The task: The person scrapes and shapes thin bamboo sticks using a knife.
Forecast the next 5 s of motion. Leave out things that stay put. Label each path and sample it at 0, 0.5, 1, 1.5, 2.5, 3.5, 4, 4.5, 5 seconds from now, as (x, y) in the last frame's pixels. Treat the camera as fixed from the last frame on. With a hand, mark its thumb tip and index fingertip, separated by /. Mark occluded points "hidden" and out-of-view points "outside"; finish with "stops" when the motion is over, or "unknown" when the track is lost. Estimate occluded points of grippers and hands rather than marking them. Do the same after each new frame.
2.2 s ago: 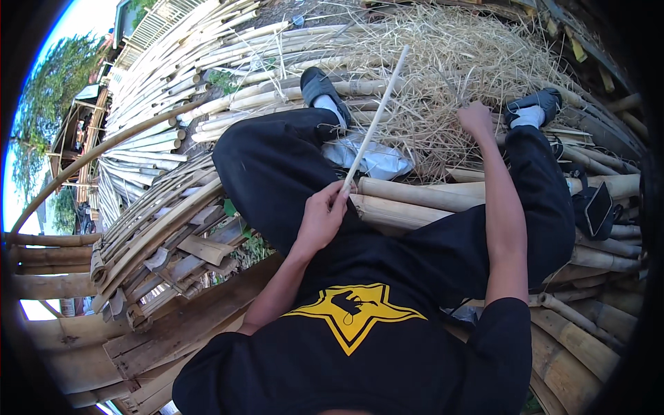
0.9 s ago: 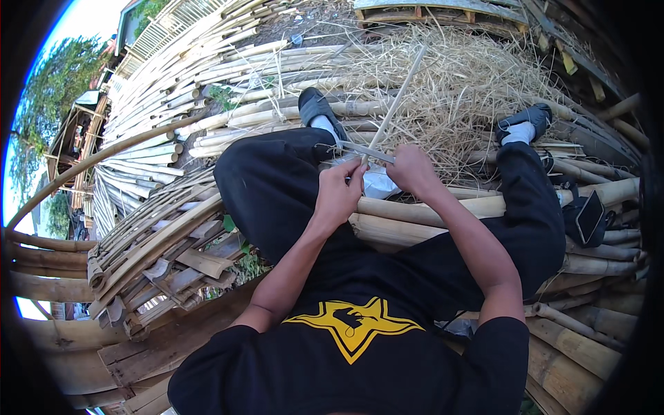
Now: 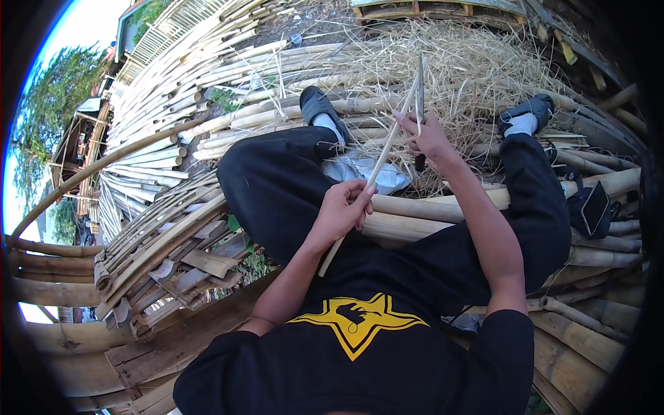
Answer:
thin bamboo stick: (378, 169) (362, 133) (364, 134) (371, 144) (367, 152) (352, 181) (353, 166) (361, 196) (351, 185)
knife with black handle: (420, 112) (436, 120) (389, 146) (394, 145) (385, 151) (420, 146) (386, 153) (435, 132) (407, 135)
left hand: (372, 187)/(376, 191) (358, 146)/(364, 153) (357, 148)/(360, 152) (367, 156)/(370, 159) (364, 161)/(364, 157) (347, 189)/(350, 187) (351, 174)/(357, 182) (359, 204)/(360, 214) (344, 204)/(345, 212)
right hand: (397, 116)/(406, 129) (420, 107)/(424, 126) (385, 150)/(392, 157) (395, 149)/(404, 151) (391, 153)/(398, 153) (419, 144)/(427, 150) (392, 160)/(400, 159) (440, 137)/(445, 134) (409, 143)/(417, 143)

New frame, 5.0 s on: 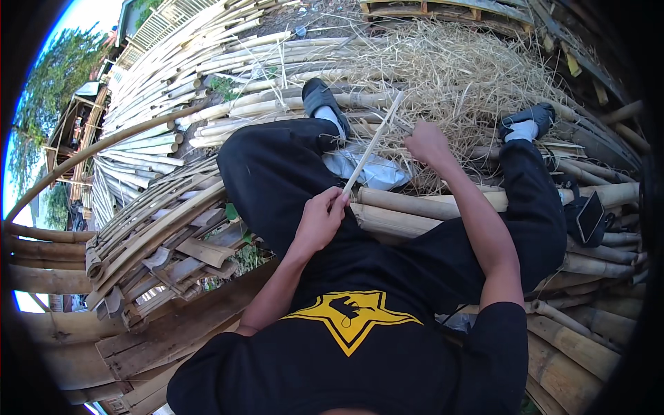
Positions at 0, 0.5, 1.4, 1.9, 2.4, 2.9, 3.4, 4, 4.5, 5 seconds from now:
thin bamboo stick: (353, 178) (361, 202) (357, 183) (368, 188) (363, 208) (378, 190) (380, 163) (382, 162) (356, 176) (350, 201)
knife with black handle: (410, 132) (426, 137) (431, 94) (448, 94) (459, 96) (459, 98) (418, 128) (406, 153) (412, 129) (475, 122)
left hand: (345, 197)/(345, 205) (354, 212)/(354, 219) (348, 201)/(351, 211) (425, 310)/(444, 295) (421, 191)/(419, 189) (406, 149)/(412, 154) (389, 145)/(392, 154) (383, 163)/(381, 170) (365, 162)/(365, 167) (365, 179)/(367, 186)
right hand: (412, 140)/(419, 141) (431, 139)/(436, 136) (415, 91)/(425, 111) (424, 92)/(430, 105) (433, 93)/(446, 106) (435, 94)/(441, 107) (417, 130)/(429, 140) (411, 156)/(417, 157) (418, 135)/(425, 138) (465, 127)/(471, 131)

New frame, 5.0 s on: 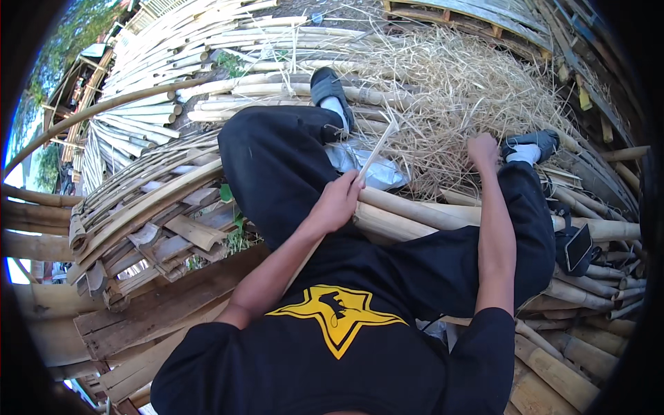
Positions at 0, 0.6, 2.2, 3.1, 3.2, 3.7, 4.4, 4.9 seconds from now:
thin bamboo stick: (345, 197) (341, 200) (330, 208) (325, 204) (327, 200) (329, 202) (359, 192) (390, 171)
knife with black handle: (476, 135) (386, 155) (468, 129) (443, 130) (409, 134) (466, 139) (452, 109) (491, 101)
left hand: (364, 178)/(364, 184) (371, 156)/(375, 155) (358, 176)/(357, 183) (358, 163)/(358, 173) (361, 156)/(362, 167) (361, 167)/(361, 178) (367, 167)/(378, 190) (360, 195)/(359, 211)
right hand: (466, 138)/(471, 142) (398, 163)/(402, 163) (459, 131)/(466, 136) (439, 134)/(442, 138) (409, 142)/(413, 143) (456, 138)/(460, 142) (434, 106)/(438, 122) (471, 92)/(468, 111)

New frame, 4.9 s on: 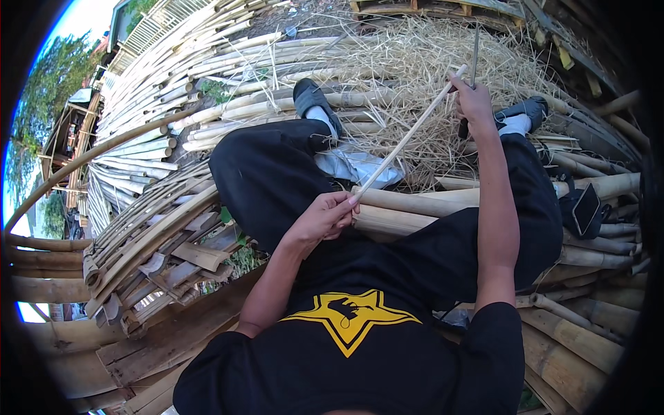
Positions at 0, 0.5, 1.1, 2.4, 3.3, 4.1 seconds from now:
thin bamboo stick: (382, 168) (371, 144) (366, 178) (365, 163) (378, 175) (356, 172)
knife with black handle: (472, 81) (400, 138) (450, 126) (391, 148) (433, 102) (406, 130)
left hand: (355, 197)/(357, 212) (359, 176)/(360, 176) (355, 202)/(353, 201) (347, 195)/(348, 182) (370, 182)/(379, 186) (359, 169)/(361, 157)
right hand: (450, 76)/(452, 96) (402, 142)/(413, 149) (450, 128)/(456, 129) (400, 152)/(407, 149) (411, 100)/(417, 114) (420, 132)/(424, 134)

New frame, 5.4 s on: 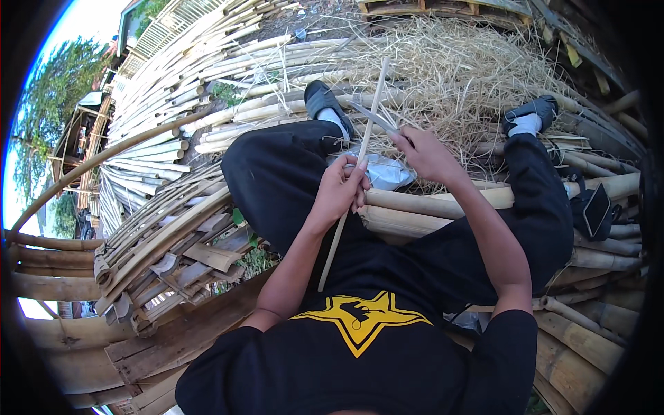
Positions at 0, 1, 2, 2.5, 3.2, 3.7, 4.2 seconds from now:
thin bamboo stick: (357, 170) (351, 184) (332, 195) (376, 178) (362, 166) (345, 181) (354, 179)
knife with black handle: (389, 128) (442, 103) (471, 85) (416, 124) (378, 161) (483, 94) (385, 151)
left hand: (363, 165)/(365, 167) (356, 179)/(363, 174) (344, 179)/(356, 173) (379, 182)/(387, 175) (361, 171)/(361, 171) (347, 189)/(351, 183) (358, 182)/(361, 164)
right hand: (394, 135)/(405, 145) (439, 109)/(444, 119) (462, 93)/(466, 104) (396, 130)/(400, 140) (382, 164)/(394, 164) (475, 97)/(477, 109) (392, 156)/(402, 160)

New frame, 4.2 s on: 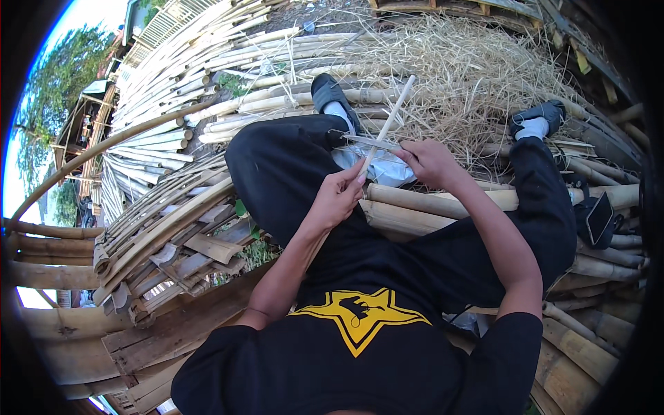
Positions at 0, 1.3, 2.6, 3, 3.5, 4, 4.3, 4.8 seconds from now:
thin bamboo stick: (360, 174) (385, 128) (370, 119) (378, 136) (345, 158) (417, 77) (443, 110) (412, 119)
knife with black handle: (392, 147) (406, 115) (388, 117) (381, 145) (410, 97) (436, 96) (474, 89) (445, 125)
left hand: (364, 177)/(368, 159) (362, 171)/(370, 180) (349, 163)/(358, 166) (361, 167)/(369, 166) (325, 173)/(332, 168) (291, 106)/(277, 84) (407, 167)/(403, 144) (393, 159)/(404, 166)
right hand: (399, 152)/(409, 158) (410, 116)/(417, 133) (404, 121)/(411, 132) (389, 151)/(398, 156) (410, 110)/(422, 105) (418, 106)/(419, 110) (450, 76)/(438, 82) (424, 99)/(421, 112)

